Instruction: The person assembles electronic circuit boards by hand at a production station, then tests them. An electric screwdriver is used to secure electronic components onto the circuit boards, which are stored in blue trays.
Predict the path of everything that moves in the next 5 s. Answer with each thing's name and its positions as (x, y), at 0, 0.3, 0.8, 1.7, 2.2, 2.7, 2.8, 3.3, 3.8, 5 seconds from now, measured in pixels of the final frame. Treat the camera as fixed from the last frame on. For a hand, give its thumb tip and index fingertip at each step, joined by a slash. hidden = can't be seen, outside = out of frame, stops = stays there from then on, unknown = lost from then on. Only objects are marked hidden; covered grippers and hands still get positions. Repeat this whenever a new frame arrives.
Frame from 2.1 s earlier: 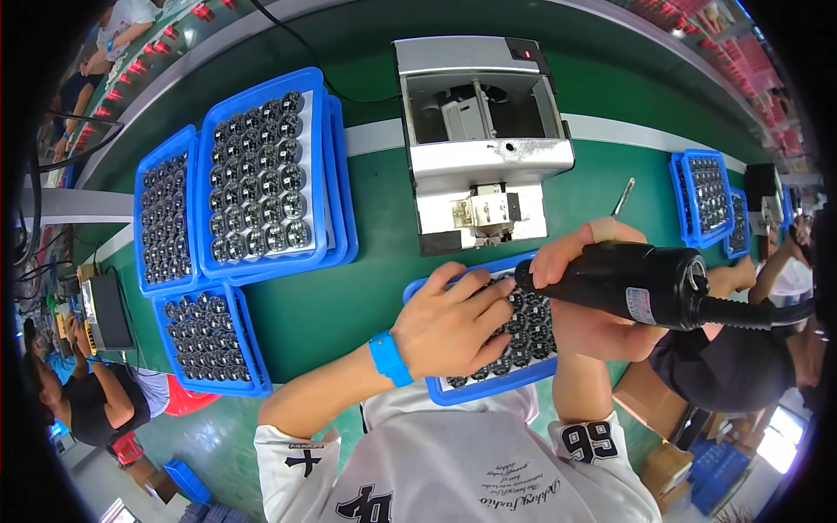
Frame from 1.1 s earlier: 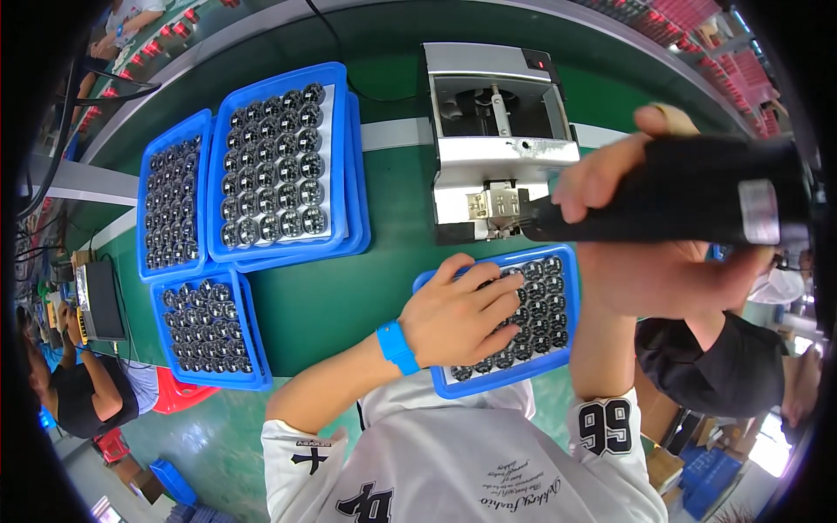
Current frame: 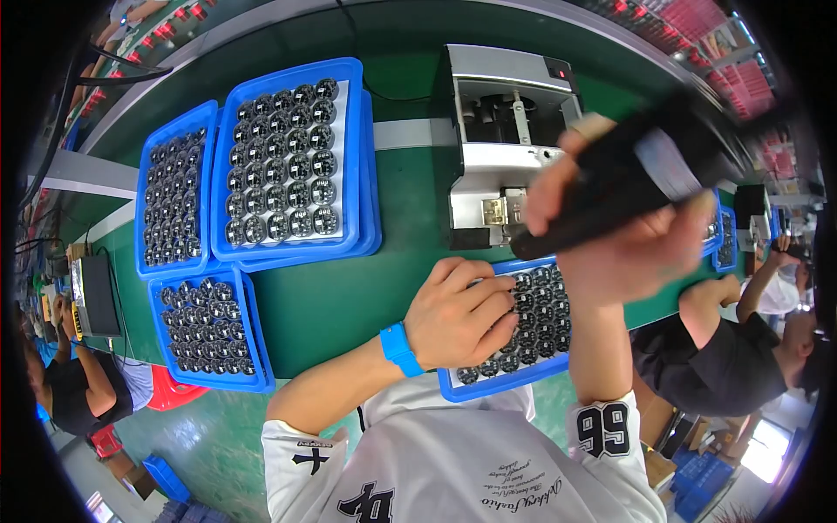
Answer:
black electric screwdriver: (630, 173) (653, 281) (632, 278) (619, 314) (682, 284) (651, 160) (645, 151) (677, 239) (661, 269) (680, 296)
left hand: (505, 317)/(507, 303) (500, 318)/(506, 301) (494, 317)/(508, 294) (502, 316)/(513, 295) (502, 312)/(518, 290) (504, 317)/(523, 295) (504, 317)/(523, 294) (502, 318)/(512, 300) (523, 317)/(533, 299) (523, 313)/(532, 296)
right hand: (718, 194)/(584, 119) (724, 321)/(645, 215) (687, 313)/(608, 231) (590, 346)/(560, 301) (751, 350)/(678, 201) (743, 198)/(622, 88) (739, 185)/(609, 86) (754, 275)/(655, 167) (710, 316)/(646, 216) (719, 364)/(666, 234)

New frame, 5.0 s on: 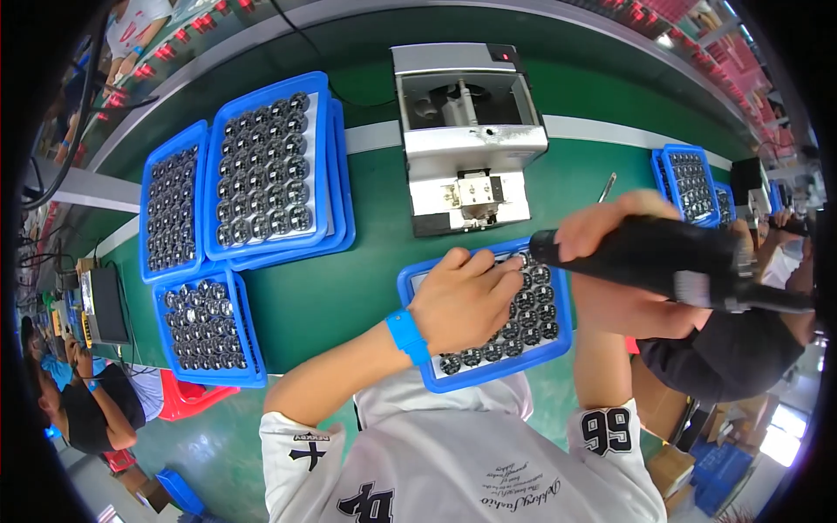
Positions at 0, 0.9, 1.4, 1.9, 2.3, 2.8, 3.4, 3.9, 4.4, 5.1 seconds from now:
black electric screwdriver: (647, 258) (550, 103) (541, 93) (637, 236) (616, 237) (605, 261) (602, 304) (652, 158) (562, 93) (668, 215)
left hand: (503, 302)/(510, 283) (494, 302)/(511, 284) (493, 301)/(512, 281) (485, 303)/(497, 292) (481, 304)/(494, 288) (487, 308)/(500, 287) (489, 301)/(503, 276) (495, 300)/(513, 272) (499, 306)/(508, 282) (502, 306)/(521, 281)
right hand: (707, 331)/(619, 192) (631, 96)/(488, 73) (610, 75)/(487, 66) (713, 266)/(619, 177) (678, 261)/(594, 187) (659, 300)/(562, 212) (540, 285)/(543, 276) (760, 208)/(617, 59) (638, 100)/(489, 59) (734, 240)/(655, 156)

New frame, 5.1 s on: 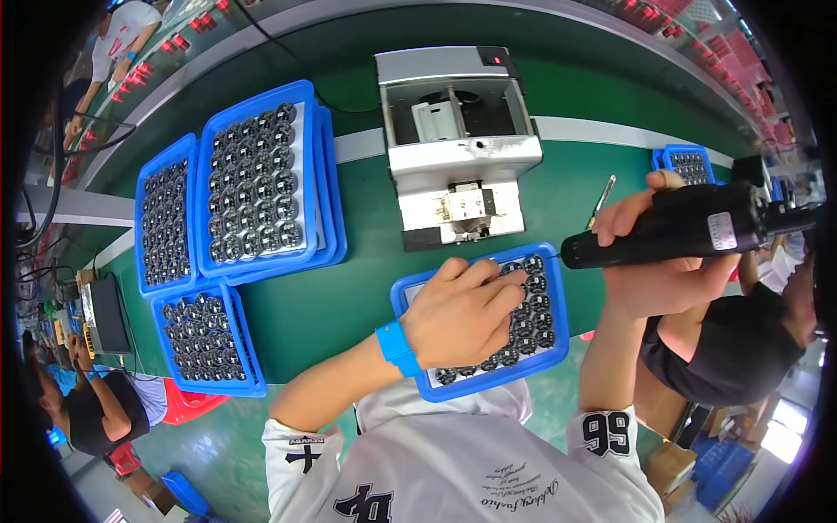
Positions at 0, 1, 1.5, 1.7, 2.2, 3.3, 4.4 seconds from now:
black electric screwdriver: (670, 226) (627, 228) (614, 291) (675, 270) (570, 121) (636, 249) (624, 263)
left hand: (499, 315)/(518, 290) (512, 307)/(527, 284) (512, 311)/(523, 286) (519, 306)/(531, 282) (497, 320)/(511, 301) (469, 315)/(486, 301) (494, 305)/(517, 284)
right hand: (737, 254)/(658, 165) (688, 266)/(603, 187) (621, 306)/(566, 234) (742, 339)/(668, 186) (667, 139)/(504, 72) (699, 285)/(622, 200) (685, 296)/(589, 231)

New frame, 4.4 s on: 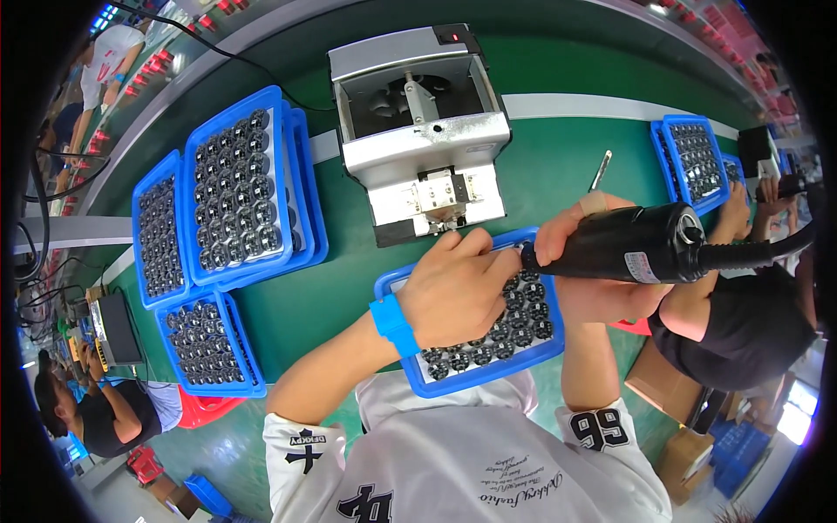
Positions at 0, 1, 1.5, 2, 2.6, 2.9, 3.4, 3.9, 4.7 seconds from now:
black electric screwdriver: (619, 246) (622, 238) (677, 207) (722, 260) (641, 329) (611, 334) (604, 342) (575, 330) (484, 340)
left hand: (486, 296)/(509, 273) (486, 293)/(509, 267) (489, 290)/(518, 260) (498, 283)/(514, 265) (357, 339)/(358, 331) (406, 335)/(399, 326) (427, 330)/(424, 319) (391, 335)/(389, 315) (429, 354)/(427, 324)
right hand: (688, 282)/(578, 212) (690, 296)/(594, 194) (746, 258)/(672, 146) (773, 332)/(749, 170) (585, 343)/(623, 275) (558, 346)/(594, 282) (548, 351)/(586, 277) (548, 325)/(583, 238) (449, 327)/(503, 248)

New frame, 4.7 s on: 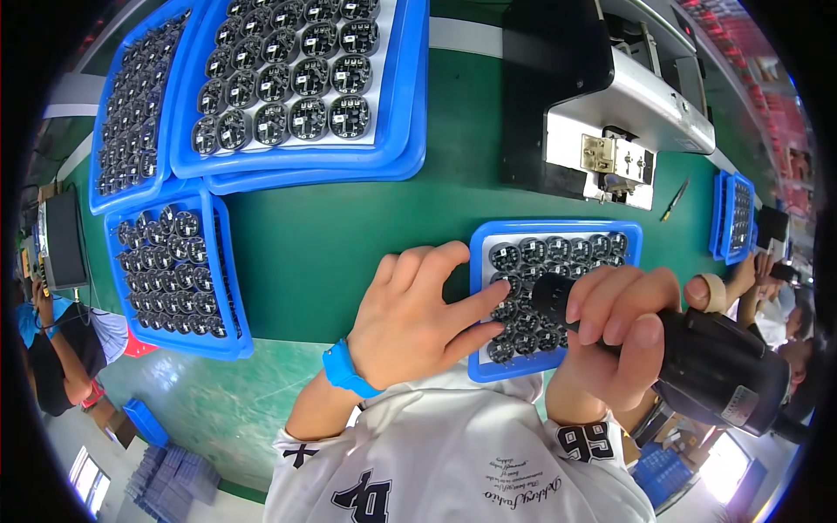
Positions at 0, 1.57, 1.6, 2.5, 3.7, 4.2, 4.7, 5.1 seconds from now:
black electric screwdriver: (683, 353) (672, 343) (673, 341) (672, 385) (629, 393) (627, 399) (638, 394) (647, 382)
left hand: (488, 329)/(501, 293) (490, 319)/(505, 288) (490, 319)/(505, 288) (488, 315)/(509, 285) (484, 316)/(497, 286) (473, 315)/(498, 283) stops
right hand: (653, 333)/(709, 262) (582, 287)/(622, 275) (585, 285)/(627, 272) (635, 351)/(700, 290) (522, 349)/(560, 348) (513, 352)/(570, 342) (529, 336)/(565, 341) (530, 329)/(580, 306)

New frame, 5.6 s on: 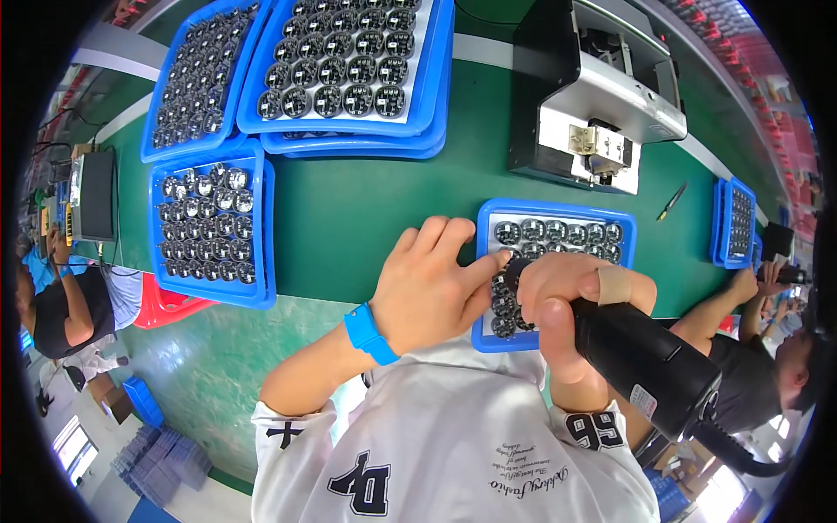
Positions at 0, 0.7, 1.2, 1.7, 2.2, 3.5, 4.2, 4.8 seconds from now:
black electric screwdriver: (624, 348) (689, 335) (680, 345) (674, 349) (663, 326) (609, 322) (624, 313) (610, 345)
left hand: (480, 282)/(502, 259) (487, 278)/(504, 256) (493, 265)/(498, 248) (491, 243)/(497, 229) (477, 306)/(499, 281) (491, 310)/(508, 288) stops
right hand: (542, 299)/(574, 290) (655, 321)/(692, 274) (649, 335)/(683, 292) (644, 339)/(679, 296) (611, 295)/(658, 242) (569, 327)/(612, 272) (583, 305)/(622, 271) (567, 323)/(612, 301)

